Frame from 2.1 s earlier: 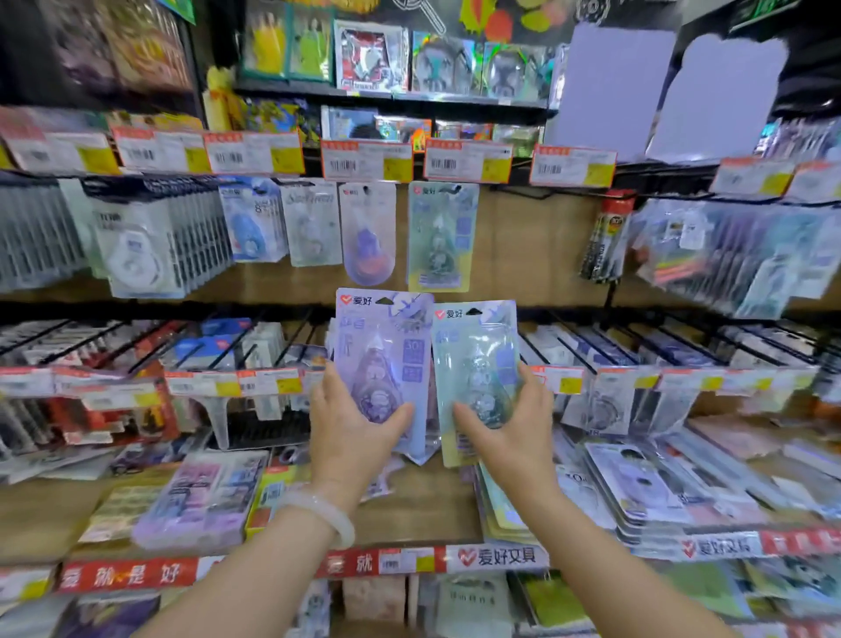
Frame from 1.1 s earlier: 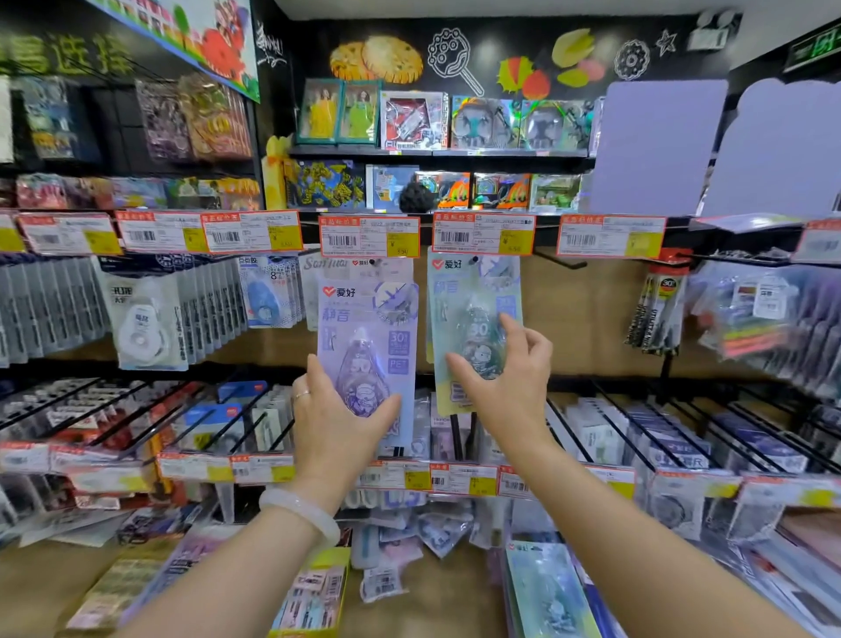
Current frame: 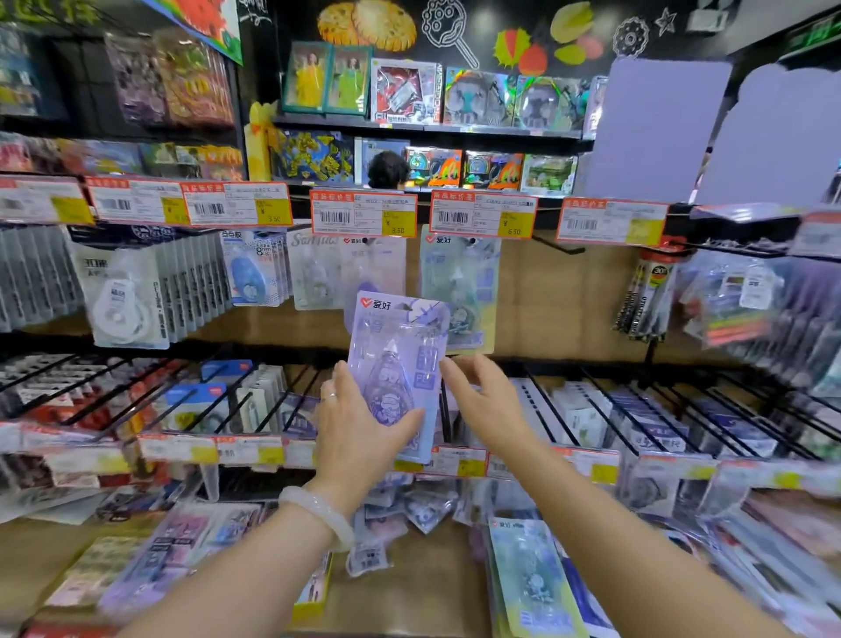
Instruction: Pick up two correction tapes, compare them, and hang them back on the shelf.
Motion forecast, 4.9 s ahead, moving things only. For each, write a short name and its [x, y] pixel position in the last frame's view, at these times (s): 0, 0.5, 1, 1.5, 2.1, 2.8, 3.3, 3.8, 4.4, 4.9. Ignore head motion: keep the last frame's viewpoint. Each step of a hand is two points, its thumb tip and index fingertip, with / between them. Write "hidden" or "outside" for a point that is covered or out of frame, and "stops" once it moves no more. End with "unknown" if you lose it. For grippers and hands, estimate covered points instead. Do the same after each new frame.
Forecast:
purple correction tape pack: [393, 375] [460, 385] [472, 318] [463, 312] [455, 301] stops
left hand: [425, 406]/[339, 354] [467, 432]/[419, 368] [462, 359]/[443, 305] [461, 352]/[411, 298] [450, 330]/[419, 287] [448, 341]/[406, 301] [469, 441]/[458, 411] [490, 601]/[481, 568] [557, 600]/[508, 565] [559, 591]/[487, 556]
right hand: [438, 359]/[439, 367] [489, 401]/[487, 400] [506, 329]/[504, 320] [494, 322]/[491, 312] [478, 305]/[484, 301] [474, 329]/[490, 316] [492, 424]/[496, 404] [535, 599]/[535, 565] [587, 580]/[583, 559] [575, 560]/[570, 550]

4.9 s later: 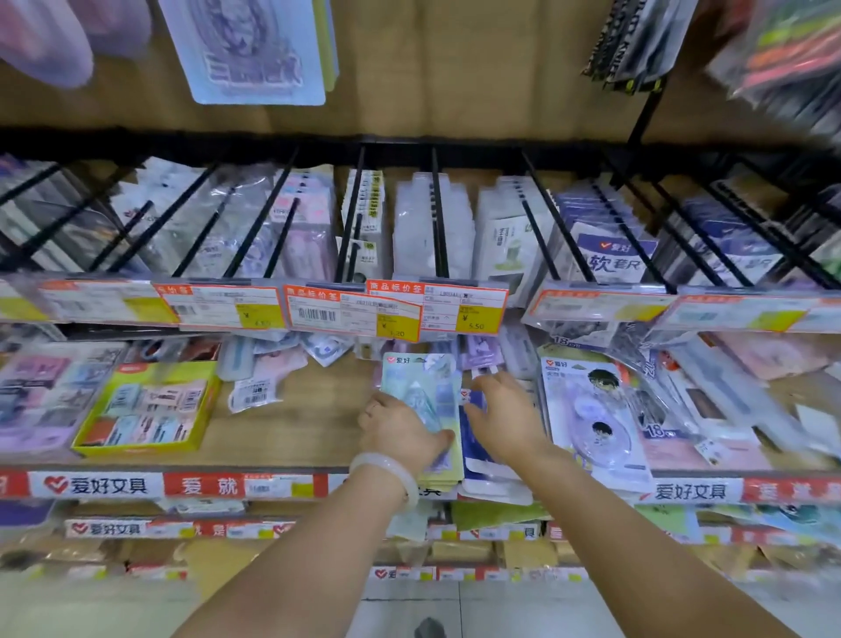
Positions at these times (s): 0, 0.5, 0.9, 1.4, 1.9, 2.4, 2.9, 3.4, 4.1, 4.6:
green correction tape pack: [420, 405] [341, 445] [306, 433] [270, 460] [242, 503] [120, 335] [134, 93] outside [186, 5] outside
green correction tape pack: hidden [416, 418] [413, 417] [394, 447] [354, 565] [306, 392] [362, 178] [393, 143] [384, 114] [432, 117]
left hand: [449, 429]/[377, 394] [361, 467]/[303, 427] [325, 457]/[261, 436] [272, 510]/[211, 464] [224, 593]/[163, 514] [69, 471]/outside [118, 159]/outside [194, 20]/outside [209, 31]/outside [281, 5]/outside
right hand: [470, 401]/[471, 388] [388, 425]/[440, 379] [379, 427]/[442, 386] [370, 466]/[442, 401] [305, 612]/[408, 508] [230, 459]/[402, 326] [272, 237]/[434, 126] [324, 184]/[484, 62] [321, 160]/[461, 45] [379, 153]/[509, 54]

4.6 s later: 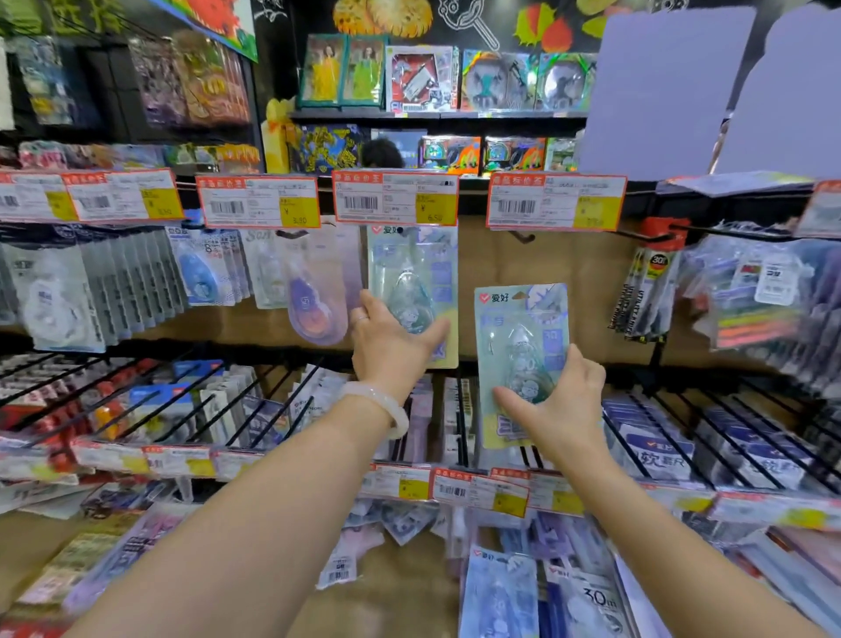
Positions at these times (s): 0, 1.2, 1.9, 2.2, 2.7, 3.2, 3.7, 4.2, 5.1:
green correction tape pack: [523, 364] [408, 313] [413, 291] [413, 285] [413, 326] stops
blue correction tape pack: [499, 601] [499, 601] [499, 601] [499, 601] [499, 601] [499, 601] [499, 601] [500, 613] outside
left hand: [448, 316]/[359, 285] [350, 325]/[364, 289] [395, 339]/[375, 281] [406, 353]/[374, 294] [408, 433]/[405, 393] [427, 637]/[422, 599] outside/[460, 633] outside/[485, 588] outside
right hand: [496, 386]/[568, 336] [370, 342]/[464, 271] [404, 323]/[453, 266] [416, 331]/[455, 275] [418, 413]/[435, 380] [473, 635]/[477, 598] outside/[537, 599] [545, 623]/[541, 596] [466, 625]/[506, 598]

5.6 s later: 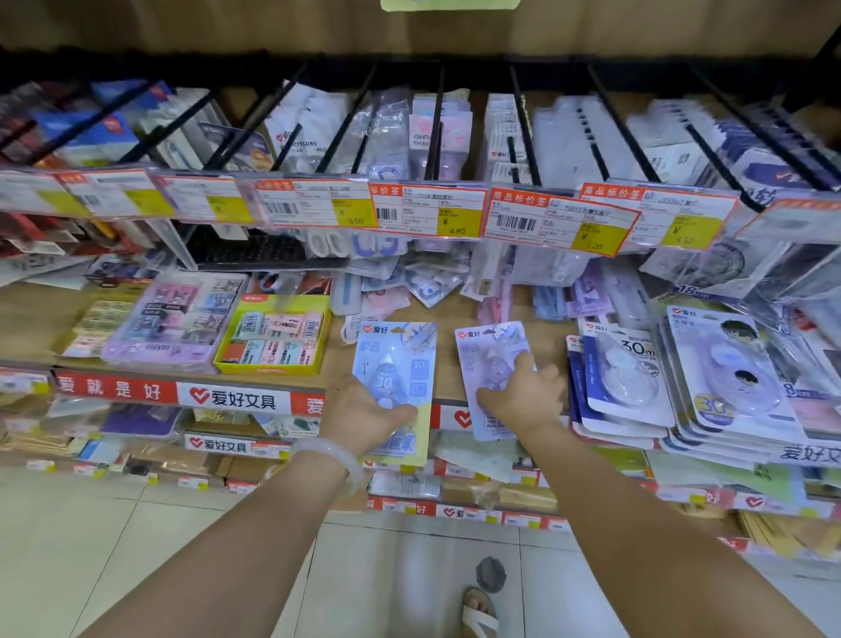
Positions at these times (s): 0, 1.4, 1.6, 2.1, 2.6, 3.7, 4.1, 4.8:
blue correction tape pack: [390, 392] [333, 174] [335, 47] outside outside outside hidden hidden
lilac correction tape pack: [497, 379] [572, 226] [594, 159] [682, 42] [631, 32] outside outside outside
left hand: [417, 410]/[378, 400] [385, 246]/[166, 117] [402, 127]/outside outside outside outside outside outside
right hand: [480, 390]/[518, 365] [489, 292]/[687, 194] [507, 223]/[712, 106] [612, 96]/outside [577, 76]/outside outside outside outside

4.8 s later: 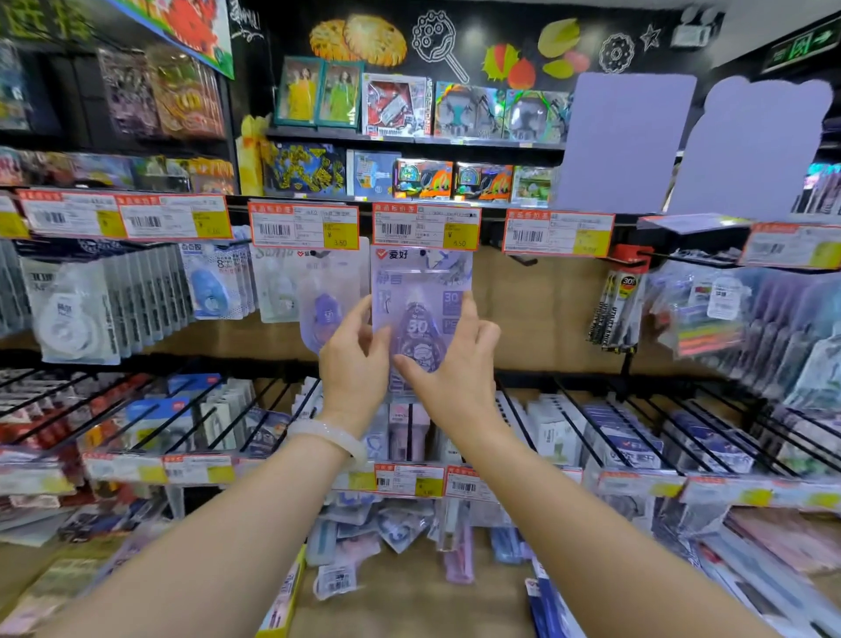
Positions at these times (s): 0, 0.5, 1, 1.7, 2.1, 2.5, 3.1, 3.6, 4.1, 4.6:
white and navy 30m correction tape pack: [584, 604] [584, 604] [584, 604] [584, 604] [584, 604] [584, 604] [594, 606] [530, 597] [475, 624] [475, 627]
white and navy 30m correction tape pack: hidden hidden hidden hidden hidden hidden hidden [586, 630] [571, 632] [549, 606]
left hand: [385, 321]/[374, 289] [399, 327]/[389, 278] [397, 338]/[373, 285] [456, 460]/[457, 396] [488, 604]/[500, 549] [545, 627]/[541, 612] [607, 610]/[559, 597] [530, 597]/[499, 609] outside/[441, 628] outside/[427, 618]
right hand: [395, 355]/[470, 288] [407, 345]/[462, 281] [413, 347]/[459, 284] [468, 477]/[479, 420] [562, 601]/[568, 557] [623, 616]/[626, 574] [625, 592]/[621, 556] [581, 589]/[577, 560] outside/[568, 628] [529, 635]/[561, 611]

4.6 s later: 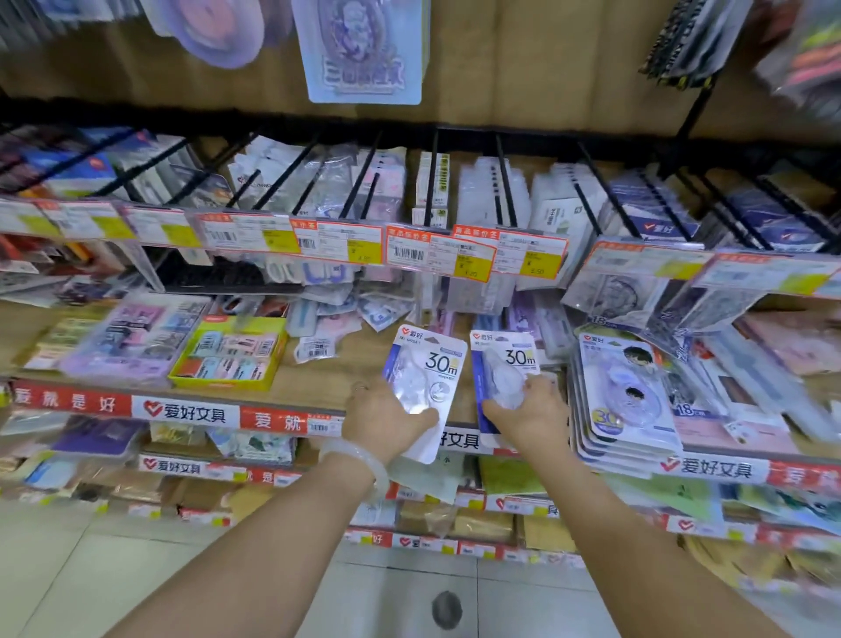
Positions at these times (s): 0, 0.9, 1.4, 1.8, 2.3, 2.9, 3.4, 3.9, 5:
white and navy 30m correction tape pack: [420, 391] [464, 285] [341, 97] [331, 66] [352, 57] [419, 68] [530, 4] outside outside
white and navy 30m correction tape pack: [506, 380] [629, 354] outside outside outside hidden hidden hidden hidden
left hand: [431, 406]/[386, 382] [486, 358]/[393, 259] [390, 141]/[262, 79] [375, 102]/[260, 44] [393, 96]/[287, 31] [458, 100]/[348, 40] [522, 79]/outside [507, 38]/outside [484, 142]/[460, 134]
right hand: [484, 401]/[523, 386] [528, 366]/[623, 334] [486, 100]/[585, 34] [449, 21]/outside [453, 23]/outside outside/[480, 29] [572, 18]/outside outside [512, 136]/[532, 126]

